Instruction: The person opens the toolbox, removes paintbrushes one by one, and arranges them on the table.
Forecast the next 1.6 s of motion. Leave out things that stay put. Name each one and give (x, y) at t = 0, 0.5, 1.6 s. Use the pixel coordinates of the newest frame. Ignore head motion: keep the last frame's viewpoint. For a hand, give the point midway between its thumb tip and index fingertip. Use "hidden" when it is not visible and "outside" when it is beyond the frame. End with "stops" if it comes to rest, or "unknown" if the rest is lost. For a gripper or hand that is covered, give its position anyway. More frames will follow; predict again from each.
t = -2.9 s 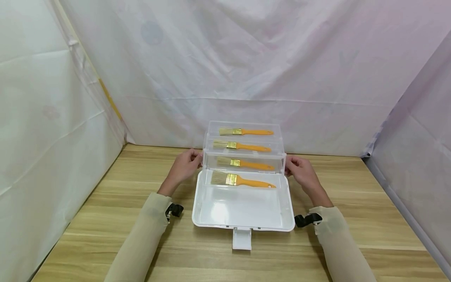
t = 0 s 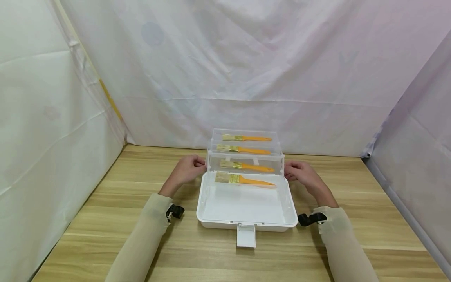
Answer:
right hand: (283, 167) (285, 167) (269, 166)

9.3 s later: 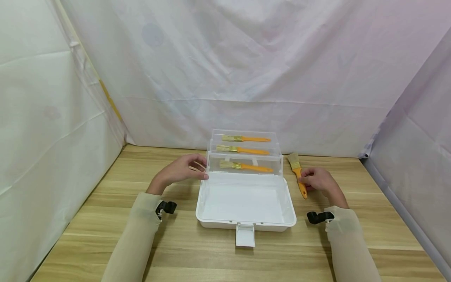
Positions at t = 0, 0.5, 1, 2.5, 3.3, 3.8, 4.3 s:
wide orange-handled paintbrush: (298, 174) (299, 175) (299, 176) (304, 187) stops
right hand: (303, 180) (304, 181) (304, 181) (297, 163) (273, 167) (265, 170) (263, 173)

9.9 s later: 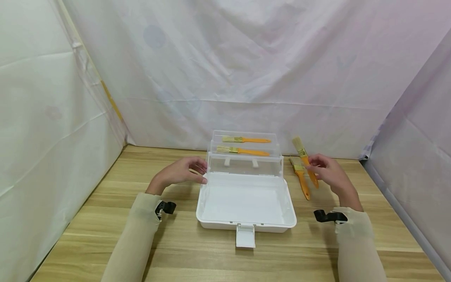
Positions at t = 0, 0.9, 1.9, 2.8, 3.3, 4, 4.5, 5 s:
narrow orange-handled paintbrush: (306, 162) (312, 170) (317, 178) stops
right hand: (309, 164) (315, 173) (321, 180) (321, 183) stops

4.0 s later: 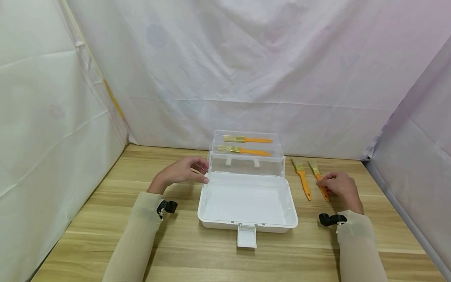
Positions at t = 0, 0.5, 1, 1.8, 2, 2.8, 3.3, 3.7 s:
right hand: (324, 185) (324, 184) (325, 184) (323, 178) (321, 174) (303, 166) (291, 167) (285, 169)

